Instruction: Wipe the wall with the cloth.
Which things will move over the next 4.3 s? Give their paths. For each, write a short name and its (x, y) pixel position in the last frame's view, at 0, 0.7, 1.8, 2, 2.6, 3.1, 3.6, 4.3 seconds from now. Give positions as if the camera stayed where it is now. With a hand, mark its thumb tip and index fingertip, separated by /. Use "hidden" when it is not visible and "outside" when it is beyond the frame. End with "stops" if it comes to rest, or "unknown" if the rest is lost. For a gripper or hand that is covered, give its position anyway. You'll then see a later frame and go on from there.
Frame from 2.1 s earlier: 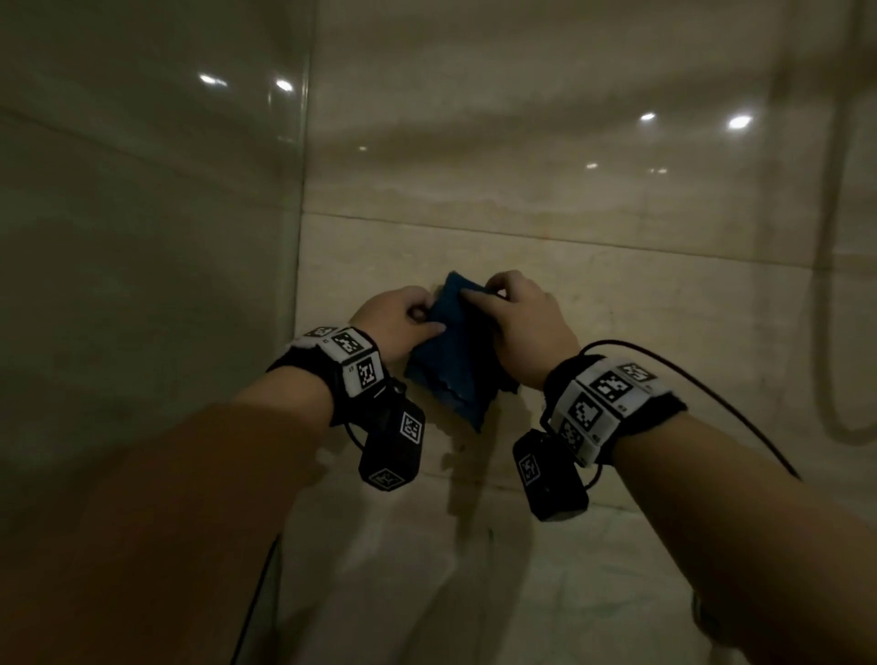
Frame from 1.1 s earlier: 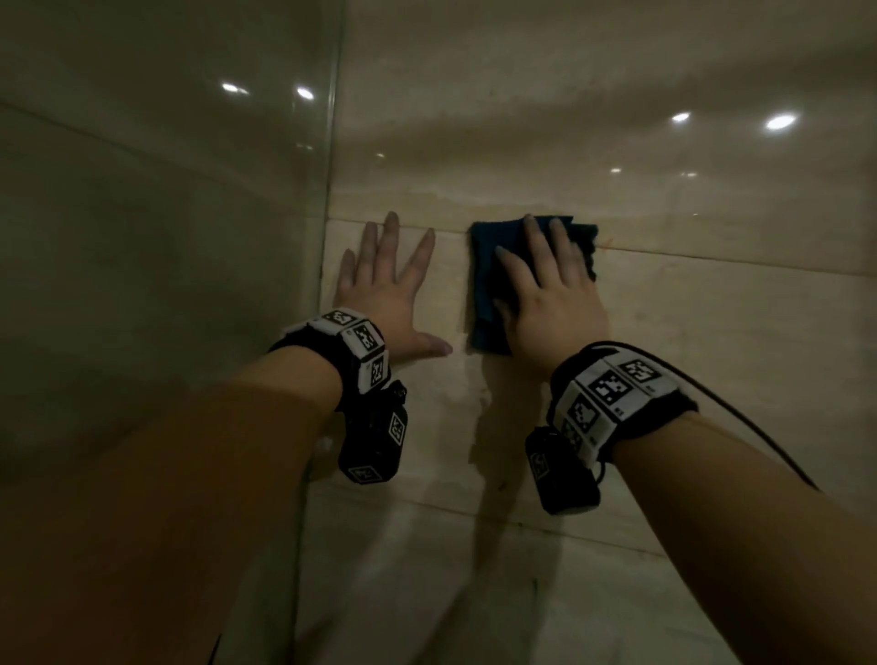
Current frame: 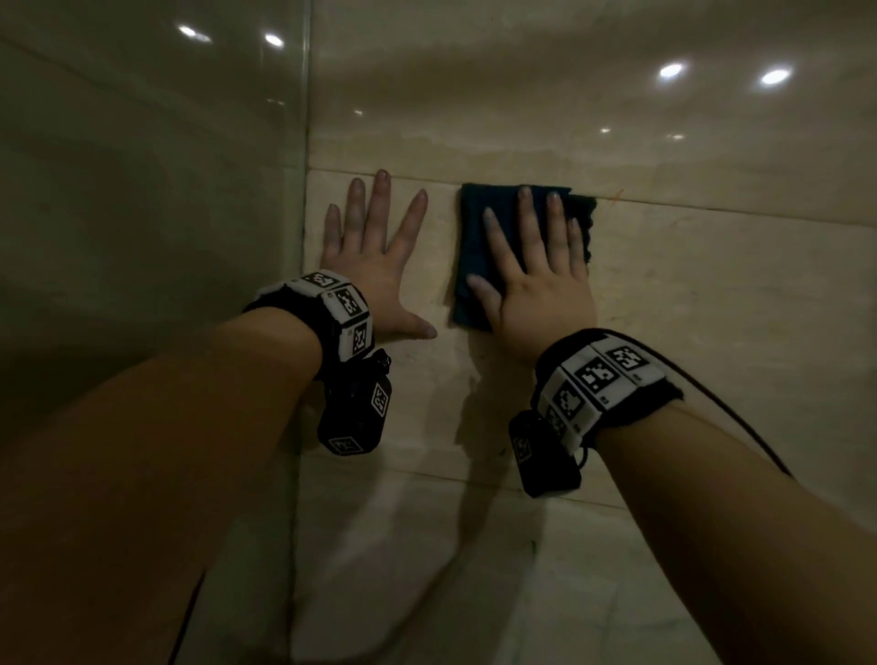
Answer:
dark blue cloth: (521, 258) (521, 270) (580, 227) (582, 258) (645, 208) (645, 280) (672, 304) (732, 290)
left hand: (445, 327)/(418, 185) (442, 317)/(408, 166) (453, 308)/(416, 171) (474, 309)/(443, 169) (531, 301)/(502, 146) (529, 297)/(502, 163) (573, 322)/(550, 181) (628, 334)/(614, 188)
right hand: (473, 271)/(491, 204) (475, 289)/(490, 227) (527, 237)/(557, 166) (532, 270)/(559, 204) (591, 219)/(627, 146) (596, 292)/(617, 223) (621, 317)/(639, 253) (685, 305)/(697, 239)

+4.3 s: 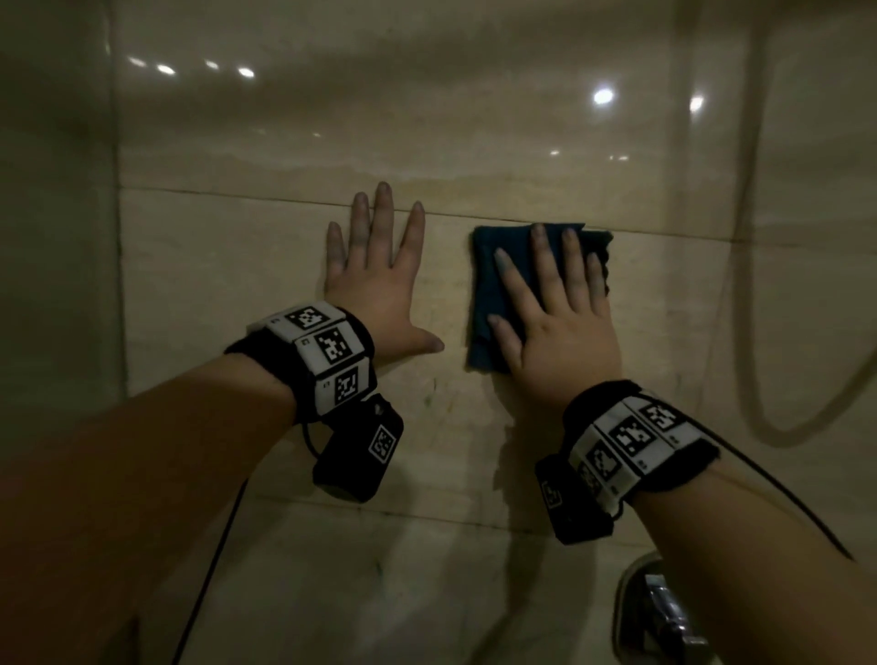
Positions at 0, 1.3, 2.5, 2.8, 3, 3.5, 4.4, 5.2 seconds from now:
dark blue cloth: (537, 298) (614, 265) (687, 285) (694, 328) (714, 300) (740, 310) (730, 374) (694, 404)
left hand: (447, 343)/(415, 201) (525, 350)/(505, 210) (563, 378)/(563, 237) (569, 380)/(567, 241) (586, 373)/(575, 236) (617, 380)/(615, 243) (591, 403)/(611, 271) (567, 418)/(592, 308)
right hand: (494, 314)/(505, 249) (566, 279)/(587, 210) (633, 301)/(659, 233) (643, 338)/(667, 272) (667, 310)/(685, 241) (691, 320)/(719, 257) (669, 396)/(695, 327) (632, 423)/(659, 361)

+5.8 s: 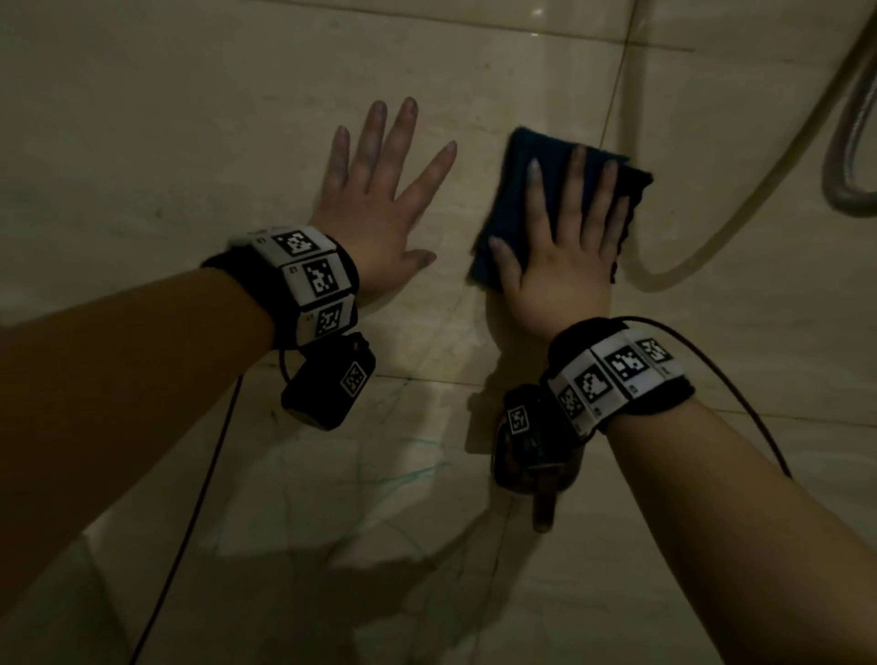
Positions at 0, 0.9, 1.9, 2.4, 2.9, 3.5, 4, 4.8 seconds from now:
dark blue cloth: (559, 219) (520, 231) (485, 232) (454, 279) (413, 273) (360, 219) (339, 274) (293, 283)
left hand: (437, 249)/(449, 134) (408, 250)/(424, 154) (338, 280)/(346, 185) (324, 303)/(332, 207) (262, 273)/(244, 161) (215, 282)/(195, 153) (205, 285)/(190, 169) (152, 298)/(131, 178)
right hand: (493, 234)/(540, 163) (456, 244)/(503, 177) (420, 253)/(463, 186) (394, 290)/(436, 229) (357, 293)/(390, 229) (300, 241)/(334, 174) (282, 290)/(315, 229) (239, 303)/(262, 238)

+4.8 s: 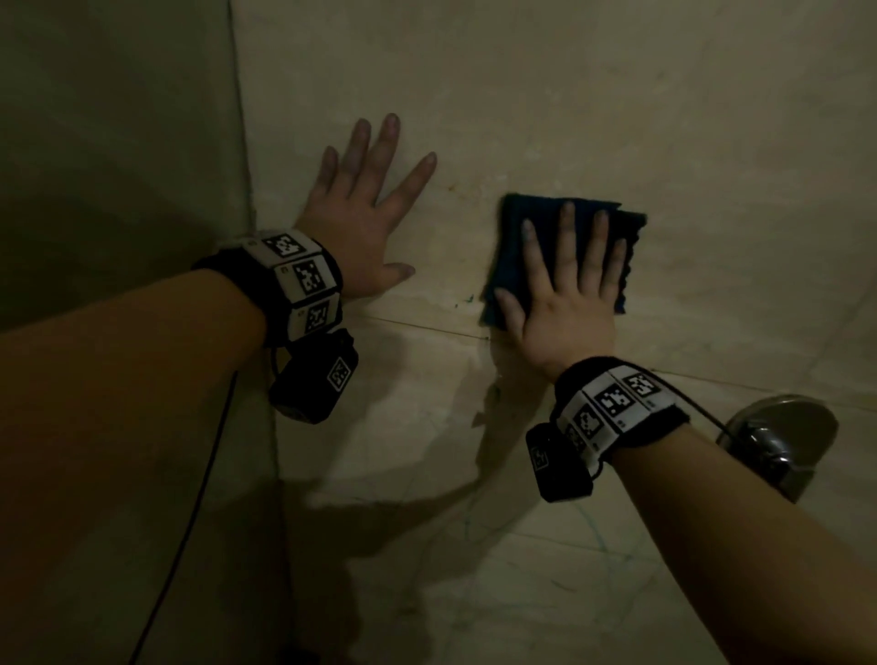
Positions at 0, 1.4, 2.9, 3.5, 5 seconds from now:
dark blue cloth: (562, 266) (454, 228) (370, 208) (437, 183) (578, 249)
left hand: (413, 271)/(427, 149) (335, 269)/(324, 161) (287, 262)/(274, 140) (299, 280)/(307, 171) (428, 284)/(463, 192)
right hand: (499, 282)/(532, 218) (403, 267)/(408, 195) (320, 259)/(302, 181) (394, 218)/(389, 143) (526, 272)/(547, 201)

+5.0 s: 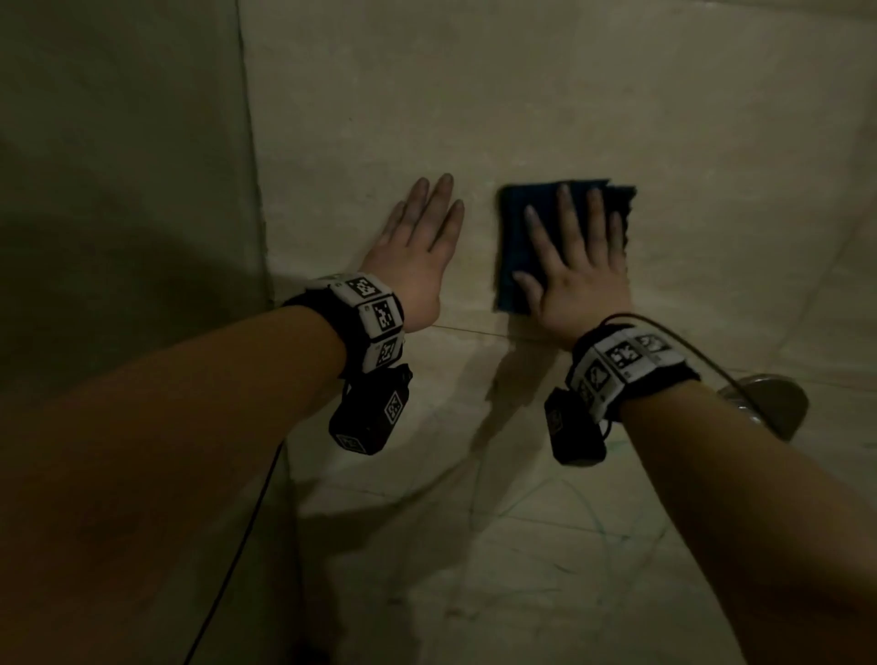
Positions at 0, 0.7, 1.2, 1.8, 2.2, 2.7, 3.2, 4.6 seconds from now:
dark blue cloth: (563, 247) (579, 308) (632, 287) (700, 278) (685, 306) (631, 420) (636, 398) (623, 405)
left hand: (427, 283)/(456, 198) (460, 299)/(485, 213) (509, 314)/(537, 229) (542, 343)/(568, 260) (548, 381)/(567, 311) (516, 433)/(519, 373) (525, 440)/(521, 375) (520, 439)/(518, 372)
right hand: (516, 270)/(533, 204) (543, 325)/(554, 267) (581, 304)/(611, 245) (650, 300)/(677, 235) (629, 321)/(663, 260) (590, 423)/(622, 379) (590, 401)/(624, 360) (581, 411)/(607, 369)

